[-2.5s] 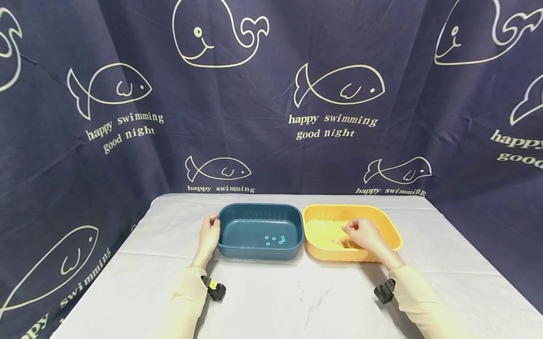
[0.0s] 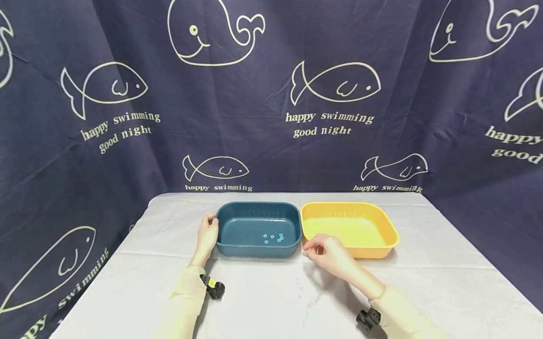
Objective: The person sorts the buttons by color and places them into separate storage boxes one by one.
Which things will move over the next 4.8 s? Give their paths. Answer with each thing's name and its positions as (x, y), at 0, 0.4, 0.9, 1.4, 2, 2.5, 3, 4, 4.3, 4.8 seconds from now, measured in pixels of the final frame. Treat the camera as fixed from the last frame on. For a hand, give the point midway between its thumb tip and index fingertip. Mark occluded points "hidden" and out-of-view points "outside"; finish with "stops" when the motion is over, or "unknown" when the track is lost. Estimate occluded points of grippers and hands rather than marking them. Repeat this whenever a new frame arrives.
right hand: (309, 253) (303, 264) (303, 268) (305, 270) (303, 277) (302, 280) (304, 280) (306, 280) stops

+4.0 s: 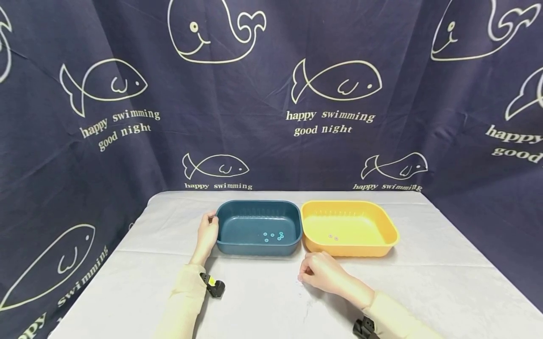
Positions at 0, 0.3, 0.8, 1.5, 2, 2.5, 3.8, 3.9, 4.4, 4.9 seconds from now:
small purple button: (299, 278) (299, 277) (298, 274) (302, 260) (307, 250) (315, 240) (331, 227) (332, 227) (339, 225) (342, 224)
right hand: (306, 278) (306, 279) (308, 275) (310, 262) (315, 249) (322, 240) (338, 229) (339, 229) (345, 226) (349, 227)

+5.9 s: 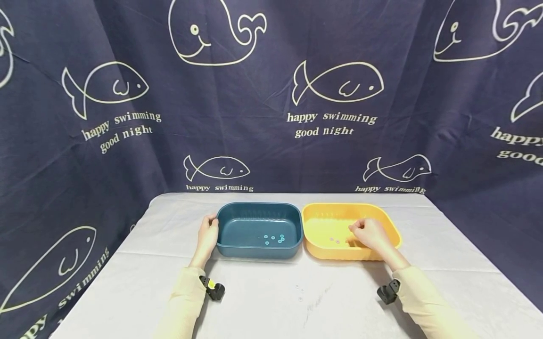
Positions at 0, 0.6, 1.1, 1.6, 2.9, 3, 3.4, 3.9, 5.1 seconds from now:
small purple button: (350, 229) hidden hidden hidden (354, 242) stops
right hand: (358, 231) (358, 232) (354, 228) (336, 234) (307, 260) (307, 262) (305, 268) (305, 277) (307, 292)

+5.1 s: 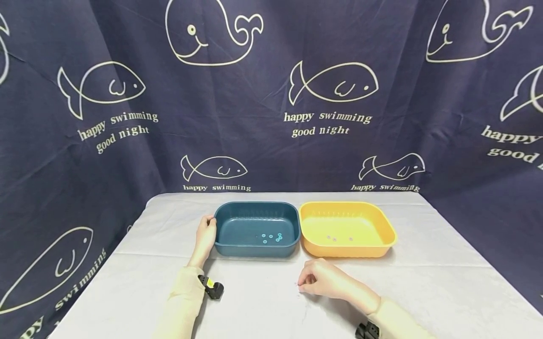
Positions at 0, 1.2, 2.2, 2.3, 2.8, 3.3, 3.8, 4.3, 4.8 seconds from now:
small purple button: (300, 287) (300, 287) (296, 268) (296, 266) (298, 256) (301, 244) (307, 235) (314, 230) (320, 231)
right hand: (305, 289) (305, 290) (301, 269) (301, 267) (303, 257) (308, 245) (312, 235) (319, 231) (325, 233)

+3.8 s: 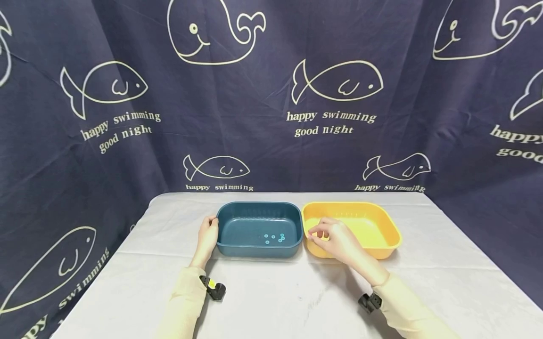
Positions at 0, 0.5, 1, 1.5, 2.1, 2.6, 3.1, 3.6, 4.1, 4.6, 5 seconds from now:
small purple button: (310, 236) (317, 231) (323, 232) (326, 233) hidden hidden hidden hidden hidden (323, 242) (323, 242)
right hand: (314, 236) (322, 232) (328, 234) (332, 234) (333, 234) (332, 232) (323, 234) (313, 243) (305, 255) (301, 267) (300, 275)

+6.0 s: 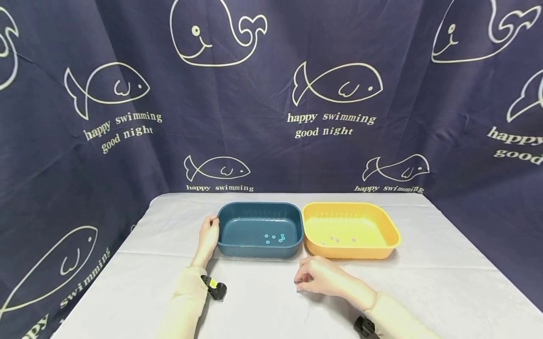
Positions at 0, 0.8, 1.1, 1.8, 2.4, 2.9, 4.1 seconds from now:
small purple button: (297, 285) (298, 286) (298, 285) (297, 283) (297, 266) (299, 253) (314, 235)
right hand: (301, 288) (303, 287) (304, 288) (303, 284) (301, 268) (304, 255) (319, 236)

